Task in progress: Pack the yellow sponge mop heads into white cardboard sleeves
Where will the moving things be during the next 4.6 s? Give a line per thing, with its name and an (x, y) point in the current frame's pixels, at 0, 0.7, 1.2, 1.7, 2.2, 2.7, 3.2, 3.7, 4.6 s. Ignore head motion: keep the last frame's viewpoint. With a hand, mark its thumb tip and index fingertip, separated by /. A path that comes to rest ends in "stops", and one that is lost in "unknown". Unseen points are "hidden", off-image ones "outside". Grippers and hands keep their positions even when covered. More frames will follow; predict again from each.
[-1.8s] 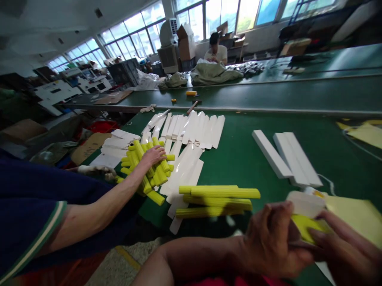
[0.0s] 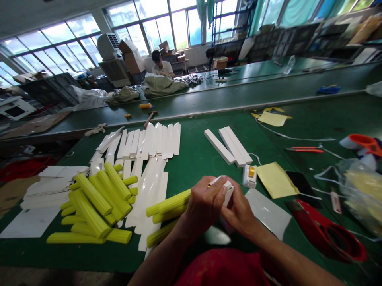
white cardboard sleeve: (226, 199) (227, 203) (231, 210) (232, 209) (230, 210) (231, 209) (219, 190) (228, 200) (226, 197)
left hand: (222, 189)/(226, 178) (223, 197)/(226, 181) (224, 201)/(231, 187) (223, 202)/(232, 186) (222, 199)/(229, 184) (223, 198)/(227, 181) (222, 194)/(227, 180) (229, 203)/(220, 178) (227, 204)/(236, 186)
right hand: (218, 199)/(222, 178) (218, 202)/(216, 181) (242, 178)/(252, 176) (250, 173)/(250, 175) (254, 180)/(251, 181) (251, 181)/(249, 182) (241, 179)/(241, 181) (231, 195)/(233, 194) (229, 193)/(232, 195)

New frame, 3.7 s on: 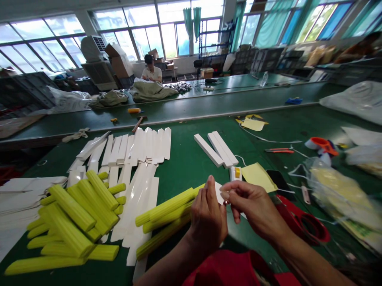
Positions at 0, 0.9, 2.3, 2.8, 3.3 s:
white cardboard sleeve: (219, 199) (216, 196) (192, 155) stops
yellow sponge mop head: (166, 206) (166, 206) (180, 194) (196, 160) (211, 161)
left hand: (220, 200)/(211, 177) (218, 202)/(225, 184) (163, 209)/(162, 201) (168, 159)/(163, 151) (159, 140)/(159, 147)
right hand: (221, 192)/(223, 192) (219, 191)/(222, 193) (180, 205)/(174, 194) (198, 170)/(201, 167) (211, 169)/(211, 165)

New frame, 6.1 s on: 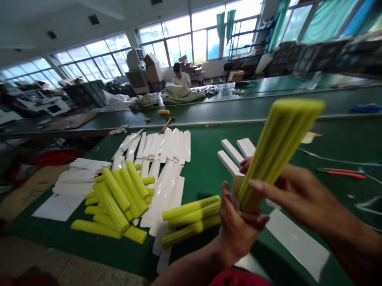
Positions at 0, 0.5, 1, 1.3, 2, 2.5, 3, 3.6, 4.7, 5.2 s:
yellow sponge mop head: (278, 151) (235, 179) (250, 182) (262, 198) (250, 230) (248, 221) hidden hidden hidden hidden
white cardboard sleeve: (244, 203) (233, 213) (244, 216) (243, 224) (248, 237) (244, 224) (241, 211) (239, 208) (242, 219) (246, 219)
left hand: (267, 216)/(224, 187) (252, 212)/(219, 191) (250, 223)/(234, 201) (252, 233)/(232, 207) (239, 228)/(235, 205) (245, 211)/(248, 199) (240, 214)/(242, 197) (236, 205)/(242, 192) (228, 209)/(238, 196) (231, 212)/(243, 200)
right hand: (251, 181)/(243, 169) (250, 193)/(237, 175) (264, 156)/(250, 167) (272, 185)/(263, 186) (255, 235)/(247, 215) (242, 206)/(236, 193) (256, 203)/(241, 193) (230, 215)/(235, 190) (251, 206)/(246, 192) (276, 190)/(274, 193)

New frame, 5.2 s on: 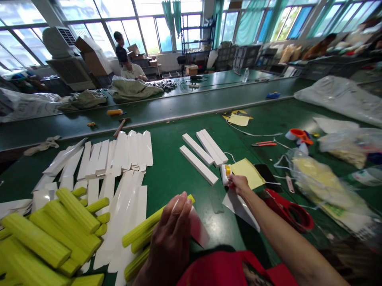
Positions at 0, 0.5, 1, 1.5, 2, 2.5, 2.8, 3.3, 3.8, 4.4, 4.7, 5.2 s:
white cardboard sleeve: (197, 225) (196, 232) (185, 231) (188, 227) (185, 226) (189, 220) (201, 191) (196, 165) (195, 163) (191, 158) stops
yellow sponge mop head: (145, 226) (145, 226) (145, 226) (145, 226) (145, 226) (145, 226) (145, 226) (145, 226) (145, 226) (142, 206) (145, 196) (158, 181)
left hand: (184, 221)/(192, 204) (183, 223)/(192, 204) (187, 213)/(193, 197) (192, 206)/(186, 185) (197, 214)/(195, 195) (189, 207)/(184, 186) (182, 193)/(168, 176) (155, 224)/(147, 214) (157, 221)/(158, 211) (162, 206)/(164, 201) (176, 197)/(178, 192) (166, 185)/(144, 177)
right hand: (229, 172)/(229, 175) (230, 179)/(229, 180) (226, 182)/(226, 186) (191, 199)/(195, 207) (191, 203)/(202, 200) (193, 224)/(193, 210) (193, 181)/(197, 177) (189, 163)/(191, 156) (189, 161)/(192, 155) (176, 204)/(170, 190) (178, 198)/(174, 193) (182, 194)/(176, 185)

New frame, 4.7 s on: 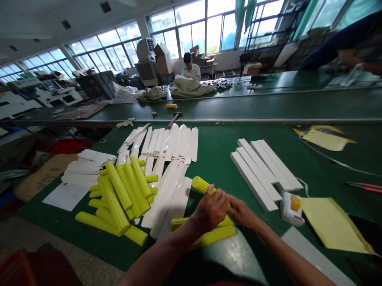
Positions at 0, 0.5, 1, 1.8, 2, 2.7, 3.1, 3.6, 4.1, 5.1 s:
yellow sponge mop head: (212, 195) (230, 185) (226, 183) (253, 173) (285, 172) hidden hidden hidden hidden hidden
white cardboard sleeve: hidden hidden hidden (175, 135) (213, 178) (244, 230) (259, 223) (262, 226) (262, 232) (269, 236)
left hand: (227, 206)/(229, 201) (224, 190)/(204, 173) (229, 190)/(221, 172) (172, 136)/(174, 139) (201, 151)/(199, 157) (261, 233)/(233, 189) (272, 223)/(237, 181) (281, 234)/(235, 189) (276, 235)/(240, 196) (286, 251)/(259, 216)
right hand: (224, 207)/(218, 199) (232, 206)/(225, 193) (230, 201)/(225, 192) (252, 197)/(249, 191) (266, 198)/(259, 187) (293, 208)/(284, 200) outside/(371, 164) (308, 200)/(297, 188) (298, 241)/(286, 178) (287, 227)/(266, 212)

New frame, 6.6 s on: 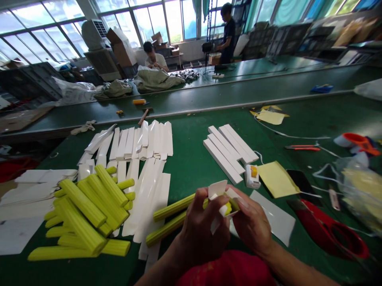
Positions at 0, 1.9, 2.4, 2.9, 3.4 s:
white cardboard sleeve: (221, 205) (216, 184) (212, 181) (220, 183) (231, 185)
left hand: (224, 219)/(231, 202) (175, 188)/(191, 182) (170, 184)/(191, 178) (166, 183)/(185, 179) (180, 178)/(190, 178)

